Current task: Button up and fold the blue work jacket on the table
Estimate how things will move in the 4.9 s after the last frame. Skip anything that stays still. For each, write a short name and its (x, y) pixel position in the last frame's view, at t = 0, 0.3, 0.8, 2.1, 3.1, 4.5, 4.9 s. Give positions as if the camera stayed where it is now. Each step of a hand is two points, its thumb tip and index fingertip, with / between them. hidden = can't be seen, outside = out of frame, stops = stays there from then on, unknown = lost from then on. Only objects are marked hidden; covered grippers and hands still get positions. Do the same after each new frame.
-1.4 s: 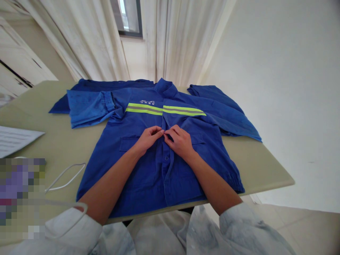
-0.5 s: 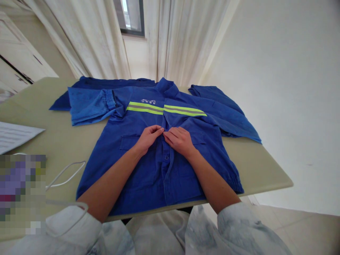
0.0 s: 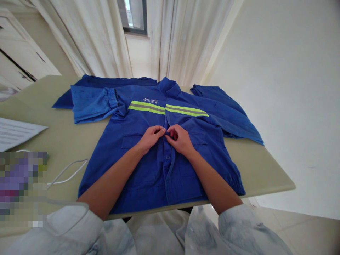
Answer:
left hand: (169, 130)/(166, 134) (166, 128)/(166, 130) (167, 146)/(160, 130) (167, 126)/(168, 127) (166, 127)/(168, 127) (168, 125)/(167, 123) (168, 125)/(167, 122)
right hand: (166, 135)/(167, 132) (166, 135)/(167, 129) (166, 131)/(173, 132) (171, 128)/(170, 126) (170, 127)/(169, 126) stops

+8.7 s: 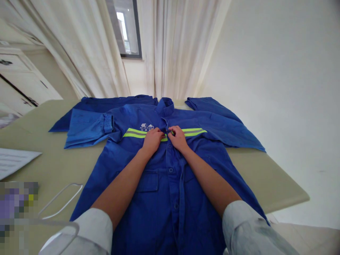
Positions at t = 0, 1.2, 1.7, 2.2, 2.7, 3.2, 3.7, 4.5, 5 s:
left hand: (163, 136)/(164, 137) (162, 133)/(163, 134) (163, 134)/(164, 131) (161, 134)/(164, 131) (162, 134)/(163, 136) (163, 134)/(164, 136) (161, 131)/(163, 133) stops

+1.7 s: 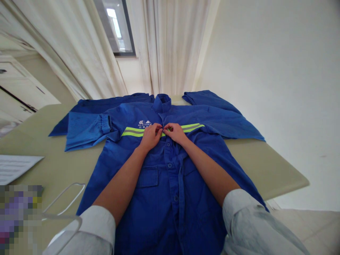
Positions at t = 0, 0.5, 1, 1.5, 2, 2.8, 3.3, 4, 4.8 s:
right hand: (163, 131)/(163, 131) (164, 131)/(163, 131) (164, 131)/(163, 131) (163, 130)/(163, 131) (163, 130)/(162, 130) (161, 128)/(161, 129) (161, 130)/(163, 127) (162, 129)/(164, 122) (163, 111)/(169, 89)

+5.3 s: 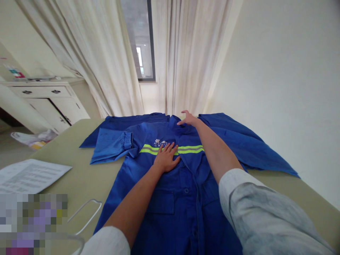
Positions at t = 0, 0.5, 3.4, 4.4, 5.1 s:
blue work jacket with reflective stripes: (182, 183) (183, 183) (186, 186) (184, 186) (175, 175)
left hand: (180, 157)/(178, 146) (180, 157)/(178, 146) (202, 166)/(198, 153) (153, 140)/(145, 137) (155, 162)/(155, 153)
right hand: (177, 124)/(181, 113) (184, 115)/(181, 113) (288, 142)/(305, 134) (212, 138)/(217, 136) (177, 164)/(181, 159)

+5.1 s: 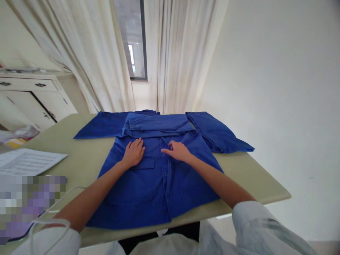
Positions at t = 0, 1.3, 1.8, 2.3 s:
blue work jacket with reflective stripes: (162, 159) (163, 166) (164, 167) (159, 140)
left hand: (146, 149)/(145, 143) (100, 249)/(116, 214) (102, 196)/(106, 183) unknown
right hand: (164, 150)/(168, 147) (208, 208)/(206, 182) (247, 176)/(239, 163) (197, 112)/(205, 108)

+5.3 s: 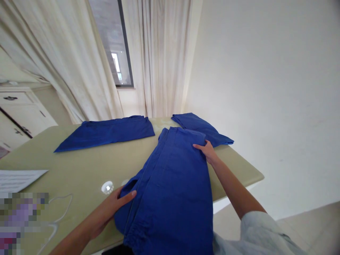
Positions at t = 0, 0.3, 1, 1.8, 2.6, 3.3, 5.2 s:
blue work jacket with reflective stripes: (173, 188) (187, 162) (196, 121) (188, 123) stops
dark navy work jacket: (109, 132) (109, 132) (109, 132) (137, 143) (133, 171) (152, 167) (151, 160)
left hand: (136, 193)/(139, 186) (155, 195)/(156, 175) (164, 168)/(165, 160) (113, 142)/(116, 143) (65, 245)/(94, 205) (137, 147)/(133, 139) (114, 130)/(118, 126)

